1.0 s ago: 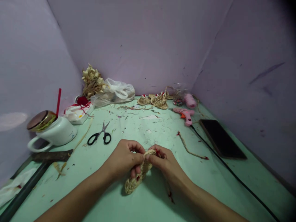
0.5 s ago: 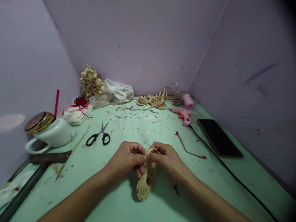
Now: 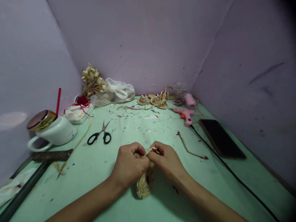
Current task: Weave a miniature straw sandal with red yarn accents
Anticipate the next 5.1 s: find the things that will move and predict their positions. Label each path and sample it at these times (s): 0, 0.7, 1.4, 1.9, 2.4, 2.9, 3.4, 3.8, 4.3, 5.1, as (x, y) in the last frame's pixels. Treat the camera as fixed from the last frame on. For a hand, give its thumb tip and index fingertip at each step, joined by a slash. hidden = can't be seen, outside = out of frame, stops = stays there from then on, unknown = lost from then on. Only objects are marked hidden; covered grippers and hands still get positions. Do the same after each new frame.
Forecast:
woven straw sandal sole: (146, 176) (147, 155) (144, 144) (153, 143) (155, 149) (153, 150) (154, 150) (155, 155) (156, 157) (138, 155)
twisted straw cord with red ends: (175, 188) (174, 168) (174, 168) (178, 155) (178, 153) (175, 153) (175, 154) (178, 162) (176, 163) (161, 185)
left hand: (143, 160)/(144, 157) (139, 144)/(138, 142) (134, 139)/(133, 138) (139, 142)/(142, 147) (152, 157)/(149, 164) (152, 162)/(149, 163) (149, 167)/(152, 161) (158, 168)/(158, 167) (158, 172)/(158, 171) (136, 134)/(138, 143)
right hand: (150, 154)/(150, 156) (153, 148)/(154, 151) (153, 144)/(151, 146) (163, 134)/(160, 130) (167, 133)/(161, 131) (166, 135)/(159, 130) (165, 134)/(160, 131) (160, 134)/(161, 141) (161, 135)/(165, 144) (140, 172)/(142, 172)

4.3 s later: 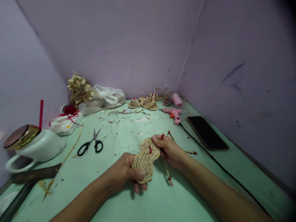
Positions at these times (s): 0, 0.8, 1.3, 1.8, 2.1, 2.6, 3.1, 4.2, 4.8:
woven straw sandal sole: (146, 160) (128, 161) (134, 180) (137, 174) (138, 173) (139, 186) (140, 188) (135, 178) (132, 180)
twisted straw cord with red ends: (166, 163) (151, 187) (154, 178) (158, 174) (160, 173) (159, 181) (156, 186) (163, 165) (154, 160)
left hand: (148, 175)/(150, 174) (126, 139)/(129, 148) (136, 153)/(136, 162) (140, 162)/(140, 159) (139, 158)/(138, 158) (134, 170)/(136, 168) (135, 171)/(138, 169) (133, 164)/(135, 163) (134, 164)/(136, 163)
right hand: (150, 137)/(155, 145) (130, 177)/(134, 177) (134, 162)/(134, 162) (138, 159)/(141, 155) (140, 156)/(143, 156) (137, 165)/(139, 166) (140, 171)/(140, 168) (152, 142)/(148, 146) (142, 159)/(138, 160)

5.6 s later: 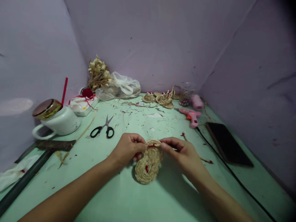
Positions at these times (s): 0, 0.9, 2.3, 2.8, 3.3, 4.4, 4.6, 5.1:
woven straw sandal sole: (149, 162) (145, 159) (149, 175) (151, 172) (154, 172) (154, 162) stops
twisted straw cord with red ends: (167, 149) (167, 149) (169, 161) (159, 150) (162, 149) (166, 145) (167, 145) (165, 147)
black-handled scissors: (105, 128) (105, 128) (105, 128) (105, 128) (105, 128) (128, 155) (134, 166) (140, 162)
left hand: (147, 149)/(145, 147) (142, 144)/(141, 146) (153, 155)/(151, 154) (153, 156)/(152, 156) (97, 129)/(102, 124) (132, 153)/(144, 144) (137, 163)/(148, 151) (140, 164)/(149, 152)
right hand: (161, 144)/(159, 142) (170, 147)/(164, 150) (158, 155)/(154, 148) (153, 154)/(154, 155) (155, 152)/(155, 155) (159, 145)/(158, 147) (159, 147)/(158, 147) (158, 149)/(156, 147)

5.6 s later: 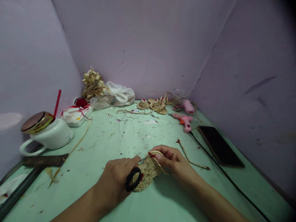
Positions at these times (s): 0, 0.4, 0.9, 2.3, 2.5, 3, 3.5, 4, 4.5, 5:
woven straw sandal sole: (148, 171) (147, 172) (146, 173) (149, 174) (148, 174) (149, 177) (150, 176) (149, 177) (149, 176) (152, 175)
twisted straw cord with red ends: (160, 165) (159, 166) (156, 166) (160, 183) (159, 183) (157, 193) (158, 191) (158, 193) (158, 196) (159, 200)
black-handled scissors: (136, 170) (136, 169) (140, 170) (140, 171) (140, 172) (141, 171) (141, 173) (141, 173) (144, 174) (148, 174)
left hand: (136, 173)/(141, 170) (131, 177)/(135, 180) (128, 179)/(135, 177) (127, 182)/(137, 178) (127, 182)/(136, 179) (132, 180)/(137, 179) (129, 181)/(136, 179) (128, 182)/(136, 181) (128, 185)/(136, 179) (133, 179)/(140, 173)
right hand: (154, 155)/(150, 156) (152, 156)/(148, 155) (149, 157)/(146, 155) (150, 158)/(149, 154) (150, 158)/(149, 153) (149, 160)/(148, 156) (150, 161)/(150, 155) (149, 164)/(150, 158) (149, 162)/(149, 157) (148, 166)/(149, 158)

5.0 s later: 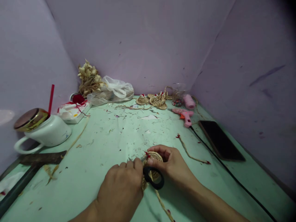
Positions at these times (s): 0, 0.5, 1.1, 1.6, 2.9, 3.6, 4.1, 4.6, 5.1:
twisted straw cord with red ends: (158, 195) (160, 186) (162, 187) (161, 190) (163, 182) (163, 186) (162, 191) (165, 180) (162, 183)
black-handled scissors: (148, 170) (138, 162) (141, 169) (141, 165) (141, 163) (143, 168) (144, 171) (139, 165) (142, 167)
left hand: (132, 175)/(139, 169) (131, 170)/(133, 174) (133, 174)/(137, 175) (134, 174)/(137, 178) (132, 172)/(135, 171) (134, 173)/(136, 174) (135, 173)/(138, 171) (124, 174)/(134, 164) (132, 173)/(137, 166)
right hand: (147, 162)/(148, 153) (151, 159)/(150, 151) (151, 161)/(150, 153) (150, 162)/(152, 154) (152, 159)/(152, 151) (150, 161)/(150, 152) (148, 160)/(149, 153) (153, 154)/(154, 148) (150, 157)/(150, 149)

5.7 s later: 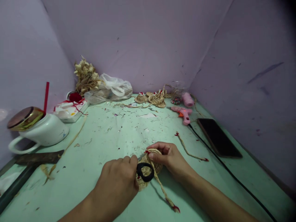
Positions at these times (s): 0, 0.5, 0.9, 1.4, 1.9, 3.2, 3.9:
twisted straw cord with red ends: (160, 183) (157, 190) (163, 177) (163, 182) (159, 187) (156, 183) (159, 183)

